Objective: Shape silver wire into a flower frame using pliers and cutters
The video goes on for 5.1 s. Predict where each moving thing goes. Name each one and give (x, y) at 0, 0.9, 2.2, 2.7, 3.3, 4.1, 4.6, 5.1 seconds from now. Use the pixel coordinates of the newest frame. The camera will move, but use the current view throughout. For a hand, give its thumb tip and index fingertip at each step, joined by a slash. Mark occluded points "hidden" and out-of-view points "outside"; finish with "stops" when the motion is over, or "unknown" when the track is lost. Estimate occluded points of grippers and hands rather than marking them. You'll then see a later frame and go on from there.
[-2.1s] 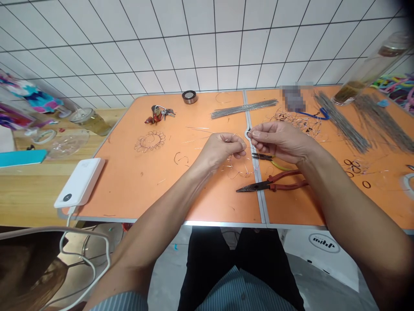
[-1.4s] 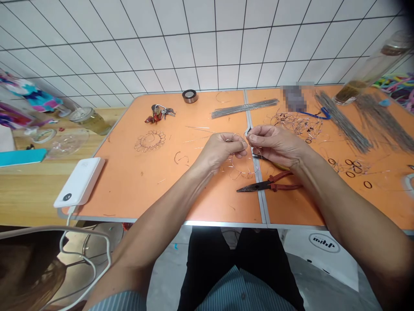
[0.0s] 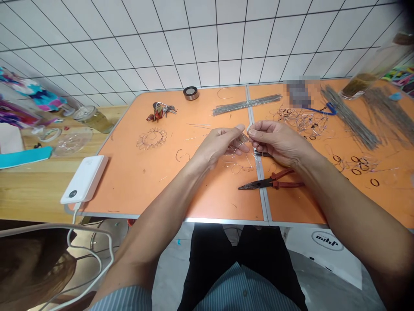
silver wire flower frame: (241, 150) (232, 143) (237, 150) stops
left hand: (251, 122)/(246, 143) (236, 116)/(223, 127) (250, 128)/(236, 137) (254, 134)/(241, 139) (251, 133)/(240, 138) (251, 134)/(241, 138) (245, 135)/(242, 137) (244, 138)/(243, 136)
right hand: (244, 133)/(252, 135) (246, 134)/(250, 138) (248, 133)/(251, 137) (244, 136)/(248, 140) (241, 135)/(246, 139) (239, 136)/(249, 142) stops

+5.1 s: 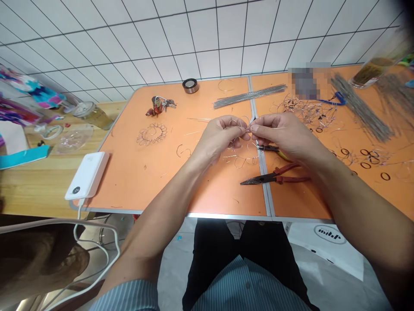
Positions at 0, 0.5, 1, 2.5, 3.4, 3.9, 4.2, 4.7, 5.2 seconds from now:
left hand: (246, 131)/(245, 129) (247, 131)/(244, 129) (248, 129)/(242, 130) (246, 137)/(248, 138) (248, 136)/(246, 133) (246, 132)/(242, 132) (252, 128)/(241, 134) (246, 133)/(245, 135) (248, 130)/(241, 134)
right hand: (244, 129)/(250, 136) (246, 130)/(250, 135) (244, 129)/(250, 135) (249, 130)/(252, 133) (249, 125)/(245, 124) (243, 120)/(240, 116) (241, 123)/(240, 116) (243, 122)/(244, 116) (279, 138)/(277, 136)

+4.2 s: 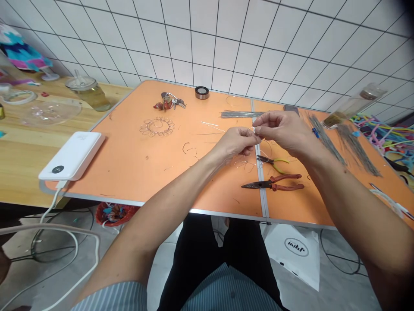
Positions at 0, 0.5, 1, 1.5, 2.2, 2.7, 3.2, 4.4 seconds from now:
small yellow-handled pliers: (272, 162) (272, 162) (272, 162) (274, 163) (273, 159) (274, 146) (270, 146) (270, 148)
left hand: (261, 140)/(254, 143) (255, 143)/(254, 144) (257, 141)/(251, 143) (251, 140)/(251, 143) (252, 141)/(250, 145) (250, 143)/(249, 146) (251, 147)/(250, 149) (254, 140)/(251, 144)
right hand: (254, 134)/(255, 129) (254, 134)/(256, 130) (276, 153)/(273, 152) (272, 166)/(277, 166) (270, 165)/(269, 167) (268, 150)/(263, 151) (266, 149)/(263, 152) (266, 152)/(273, 154)

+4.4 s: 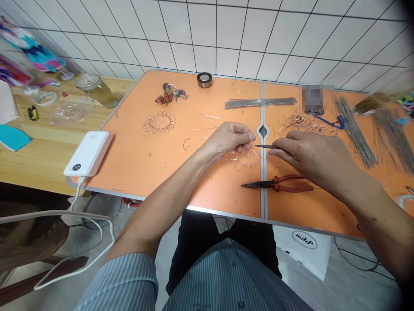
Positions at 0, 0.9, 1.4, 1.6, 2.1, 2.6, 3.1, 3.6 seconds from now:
left hand: (255, 137)/(251, 142) (259, 133)/(252, 137) (260, 132)/(252, 138) (261, 132)/(252, 137) (261, 132)/(252, 137) (262, 129)/(251, 135) (263, 130)/(252, 135) (260, 128)/(251, 136)
right hand: (270, 150)/(279, 151) (267, 147)/(274, 147) (267, 146)/(273, 148) (267, 146)/(272, 147) (266, 146)/(273, 149) (267, 145)/(273, 146) (267, 144)/(271, 149) (264, 145)/(274, 155)

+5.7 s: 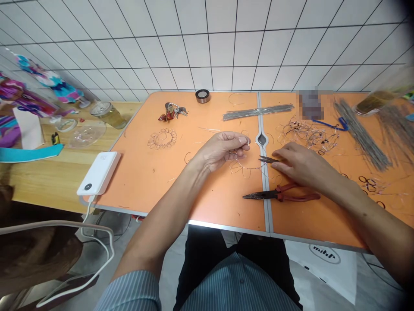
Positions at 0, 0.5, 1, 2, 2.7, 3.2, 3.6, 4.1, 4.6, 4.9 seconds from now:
silver wire flower frame: (243, 159) (250, 164) (247, 168) (247, 164) stops
left hand: (252, 138)/(246, 144) (256, 149)/(252, 154) (255, 155)/(250, 160) (255, 152)/(249, 155) (259, 140)/(251, 148) (258, 135)/(249, 145) (258, 135)/(249, 145) (257, 141)/(250, 146) (255, 143)/(250, 146) (253, 144)/(250, 147)

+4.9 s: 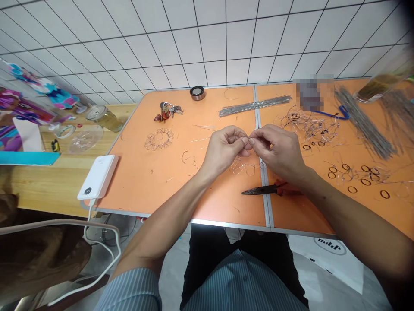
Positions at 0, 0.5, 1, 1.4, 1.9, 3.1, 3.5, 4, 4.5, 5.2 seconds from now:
silver wire flower frame: (245, 157) (246, 157) (248, 158) (250, 157) (242, 152) (245, 155) (246, 153) (244, 152) (243, 153) (242, 149)
small yellow-handled pliers: (262, 155) (262, 155) (262, 155) (262, 155) (262, 155) (272, 140) (268, 138) (264, 137) (264, 138) (266, 134)
left hand: (249, 139)/(246, 142) (255, 138)/(248, 142) (256, 140)/(249, 144) (250, 141)/(250, 145) (247, 136)/(240, 137) (247, 144)/(244, 143) (245, 142)/(244, 142) (245, 140)/(245, 140) (253, 126)/(247, 136) (251, 122)/(247, 134)
right hand: (254, 140)/(251, 147) (255, 141)/(253, 148) (257, 143)/(255, 147) (256, 143)/(256, 145) (276, 138)/(274, 142) (278, 144)/(272, 145) (280, 137)/(276, 138) (266, 141)/(272, 140) (264, 142)/(272, 141) (270, 137)/(277, 136)

